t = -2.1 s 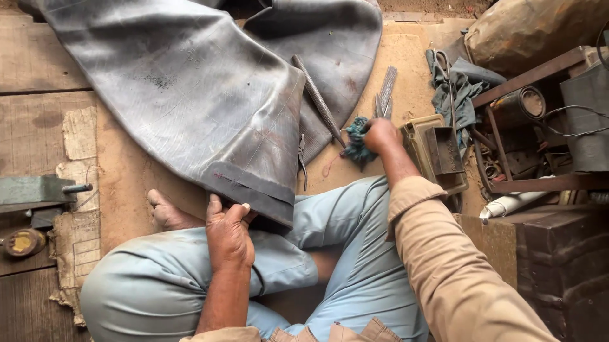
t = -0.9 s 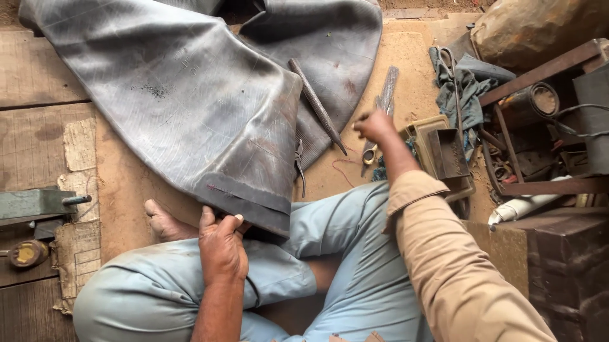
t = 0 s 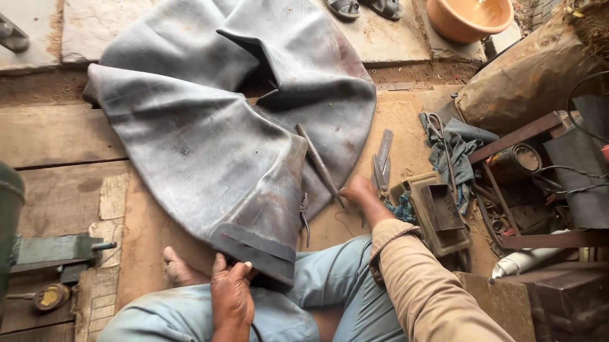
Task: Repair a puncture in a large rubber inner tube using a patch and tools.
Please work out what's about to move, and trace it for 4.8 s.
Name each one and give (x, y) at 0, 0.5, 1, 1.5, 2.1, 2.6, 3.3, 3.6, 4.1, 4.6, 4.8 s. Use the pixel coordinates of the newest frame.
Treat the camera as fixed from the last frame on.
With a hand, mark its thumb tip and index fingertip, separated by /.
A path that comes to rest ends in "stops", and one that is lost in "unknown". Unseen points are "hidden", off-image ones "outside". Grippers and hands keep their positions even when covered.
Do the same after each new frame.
large gray rubber inner tube: (233, 128) (234, 133) (235, 136) (239, 137) (234, 143) (234, 144) (237, 140) stops
needle with red thread: (342, 218) hidden hidden hidden (262, 253) (257, 262) (261, 251) stops
right hand: (337, 193)/(351, 193) (358, 189)/(356, 183) (302, 228)/(299, 222) (300, 243)/(297, 236) (271, 255)/(268, 251) (264, 264)/(261, 259) (269, 253)/(269, 249) (268, 257)/(267, 253) stops

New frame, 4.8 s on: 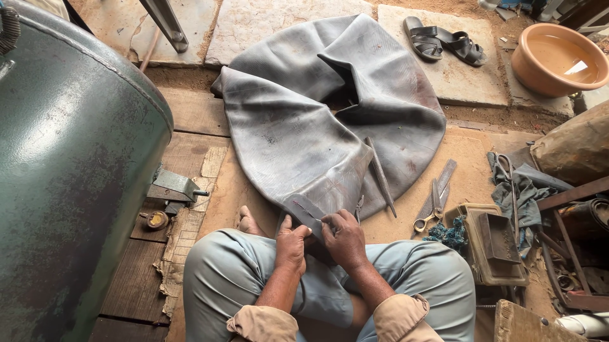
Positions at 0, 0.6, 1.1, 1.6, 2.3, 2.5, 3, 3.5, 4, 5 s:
needle with red thread: (319, 220) (318, 220) (318, 223) (318, 223) (318, 222) (316, 225) (342, 220) (340, 212) (363, 219) (378, 241)
left hand: (309, 229)/(296, 210) (309, 230)/(293, 211) (311, 228)/(296, 209) (311, 226)/(305, 209) (311, 226)/(301, 210) (310, 227)/(304, 209) (306, 225)/(304, 213) (342, 218)/(340, 203) (344, 240)/(348, 244) (340, 266)/(343, 271)
right hand: (324, 224)/(324, 221) (325, 224)/(325, 220) (325, 225)/(325, 222) (322, 225)/(323, 223) (322, 225)/(322, 222) (323, 225)/(323, 222) (346, 210)/(344, 208) (344, 214)/(342, 213) (385, 180)/(381, 179) (426, 187)/(424, 192)

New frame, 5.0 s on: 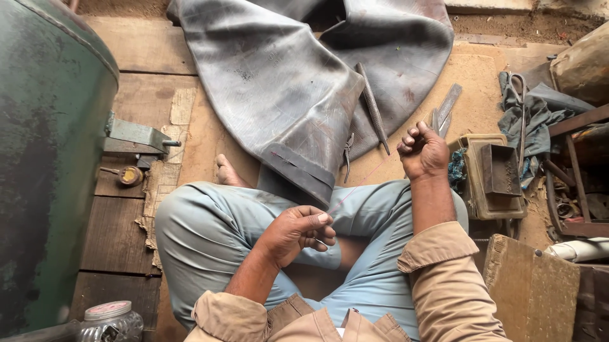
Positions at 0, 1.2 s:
needle with red thread: (366, 185) (264, 172)
left hand: (323, 216)/(327, 221) (214, 125)/(224, 124)
right hand: (423, 121)/(421, 126) (307, 189)/(303, 188)

